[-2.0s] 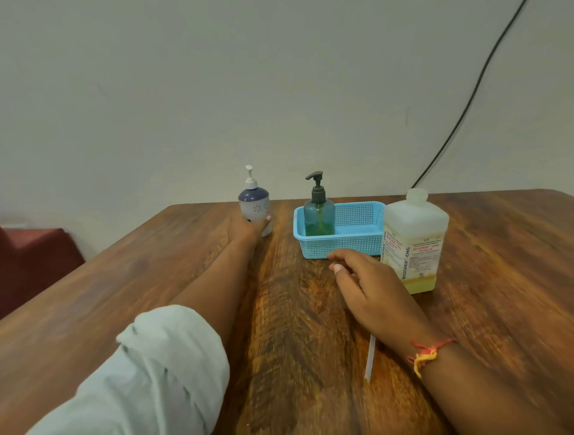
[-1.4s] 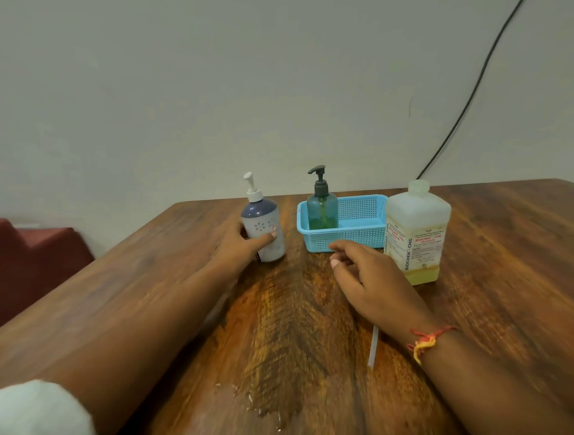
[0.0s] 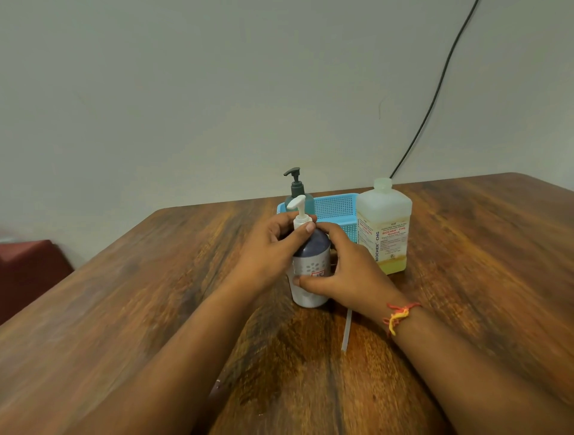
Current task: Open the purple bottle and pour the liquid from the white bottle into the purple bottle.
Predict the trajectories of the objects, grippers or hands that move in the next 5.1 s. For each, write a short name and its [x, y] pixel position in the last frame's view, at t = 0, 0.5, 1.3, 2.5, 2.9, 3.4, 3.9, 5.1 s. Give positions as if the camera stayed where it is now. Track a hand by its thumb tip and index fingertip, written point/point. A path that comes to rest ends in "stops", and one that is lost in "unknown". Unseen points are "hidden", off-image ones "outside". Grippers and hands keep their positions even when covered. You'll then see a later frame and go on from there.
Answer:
small white pump head: [302, 222] [299, 224] [301, 223] [227, 174] [236, 213] [270, 260] [267, 264] hidden
translucent white labeled bottle: [384, 229] [384, 229] [384, 229] [384, 229] [384, 229] [384, 229] [384, 229] [362, 214]
left hand: [309, 224]/[316, 219] [325, 226]/[308, 218] [311, 235]/[291, 218] [227, 172]/[227, 171] [237, 206]/[242, 211] [273, 253]/[266, 261] [261, 233]/[262, 239] [322, 263]/[297, 223]
right hand: [295, 279]/[308, 219] [289, 281]/[313, 231] [290, 280]/[314, 228] [288, 284]/[309, 227] [290, 283]/[310, 227] [290, 282]/[311, 217] [323, 225]/[332, 208] [354, 235]/[369, 190]

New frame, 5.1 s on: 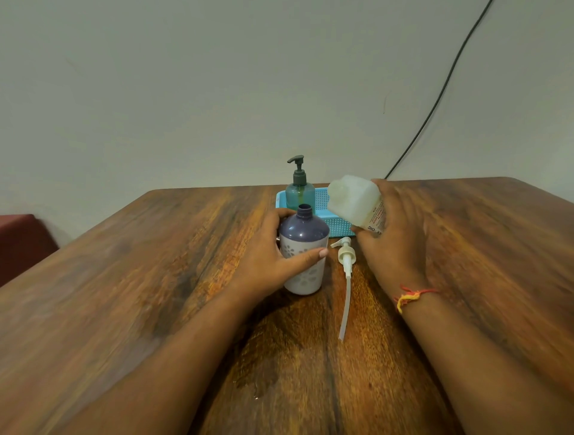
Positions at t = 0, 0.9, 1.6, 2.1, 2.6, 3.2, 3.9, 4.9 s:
translucent white labeled bottle: [366, 206] [365, 197] [376, 188] [377, 187] [378, 186] [380, 183] [381, 179] [382, 175]
right hand: [355, 227]/[375, 182] [376, 225]/[367, 171] [384, 220]/[368, 165] [386, 219]/[368, 164] [385, 219]/[366, 163] [385, 217]/[365, 162] [386, 213]/[365, 159] [382, 206]/[360, 157]

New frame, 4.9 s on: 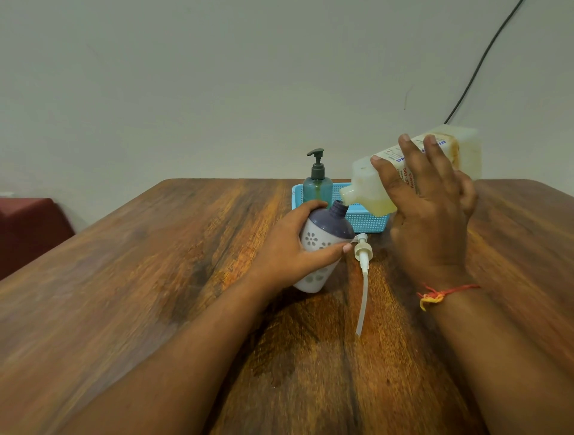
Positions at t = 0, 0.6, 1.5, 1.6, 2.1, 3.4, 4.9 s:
translucent white labeled bottle: [412, 170] [412, 162] [410, 151] [409, 150] [407, 146] [378, 130] [404, 223]
right hand: [406, 203]/[387, 152] [402, 194]/[381, 151] [381, 181]/[368, 152] [379, 182]/[368, 153] [386, 177]/[367, 152] [374, 162]/[343, 146] [389, 226]/[427, 185]

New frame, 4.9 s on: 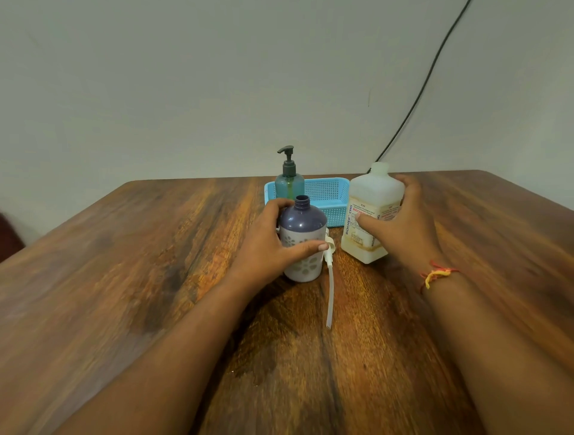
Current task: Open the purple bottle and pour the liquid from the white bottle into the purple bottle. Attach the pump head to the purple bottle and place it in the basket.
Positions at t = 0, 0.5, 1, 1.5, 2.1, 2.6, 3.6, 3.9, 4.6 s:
small white pump head: hidden [259, 243] [256, 241] [245, 180] [210, 154] [235, 145] [295, 196] [298, 200] [296, 201]
left hand: [328, 247]/[298, 200] [258, 194]/[259, 200] [268, 247]/[253, 236] [244, 189]/[242, 186] [226, 161]/[213, 153] [251, 162]/[239, 141] [296, 201]/[286, 179] [292, 198]/[292, 183] [307, 206]/[295, 182]
right hand: [358, 219]/[391, 179] [361, 195]/[398, 174] [292, 246]/[318, 200] [289, 256]/[312, 205] [286, 259]/[307, 206] [285, 260]/[303, 204] stops

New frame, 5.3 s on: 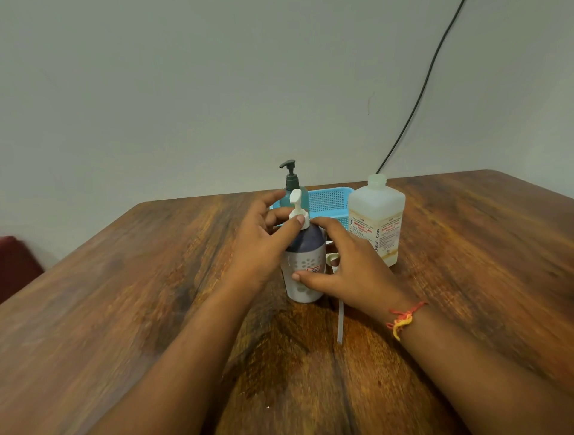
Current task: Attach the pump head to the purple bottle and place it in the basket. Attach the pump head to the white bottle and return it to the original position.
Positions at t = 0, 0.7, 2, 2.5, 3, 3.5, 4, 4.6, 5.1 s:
purple and white bottle: [305, 261] [306, 261] [346, 188] [342, 199] [342, 192] stops
small white pump head: [300, 215] [300, 215] [334, 156] [336, 169] stops
translucent white labeled bottle: [377, 222] [377, 222] [372, 220] [372, 221] [371, 226] [367, 229] [354, 231] stops
long pump head with cream collar: [341, 312] [341, 312] [341, 312] [341, 312] [346, 260] [321, 224] [233, 183] [244, 179] [250, 181]
left hand: [300, 219]/[285, 194] [304, 217]/[307, 216] [345, 155]/[332, 159] [340, 175]/[329, 171] [349, 254]/[340, 246] [311, 216]/[301, 212] [226, 182]/[220, 184] [236, 179]/[229, 179] [243, 183]/[233, 179]
right hand: [294, 274]/[307, 216] [295, 273]/[307, 215] [354, 222]/[407, 189] [355, 223]/[403, 190] [352, 227]/[398, 192] [348, 228]/[388, 187] [334, 246]/[358, 194] [335, 247]/[356, 194] [334, 248]/[353, 194]

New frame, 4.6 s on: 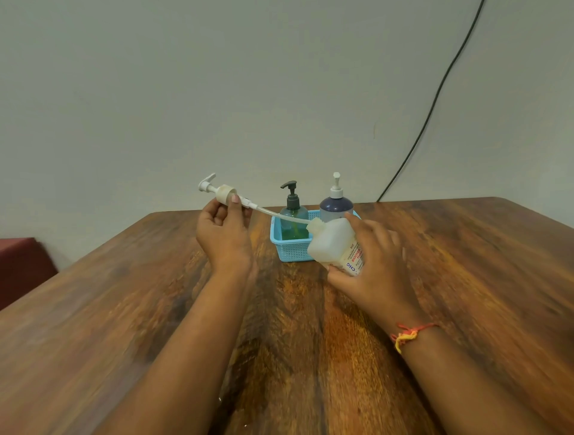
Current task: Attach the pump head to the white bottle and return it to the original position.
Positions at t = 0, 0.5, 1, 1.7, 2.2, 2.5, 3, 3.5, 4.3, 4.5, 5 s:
translucent white labeled bottle: [346, 255] [345, 255] [344, 256] [331, 274] [329, 275] [331, 274] [331, 274] [329, 279] [332, 282] [337, 284] [350, 262]
long pump head with cream collar: [239, 199] [246, 201] [305, 212] [310, 217] [305, 218] [311, 217] [308, 216] [311, 215] [303, 218] [305, 218] [348, 205]
left hand: [235, 197]/[229, 196] [242, 201]/[234, 197] [307, 224]/[300, 209] [302, 213]/[307, 212] [309, 210]/[296, 217] [307, 215]/[300, 216] [310, 208]/[307, 208] [302, 214]/[308, 211] [302, 212]/[313, 220] [303, 213]/[314, 223] [324, 224]/[327, 226]
right hand: [327, 268]/[350, 217] [326, 268]/[347, 217] [325, 267]/[347, 215] [317, 265]/[341, 217] [315, 265]/[340, 218] [318, 263]/[342, 218] [316, 264]/[342, 217] [323, 257]/[321, 244] [332, 253]/[316, 252] [339, 254]/[316, 251] [355, 240]/[343, 241]

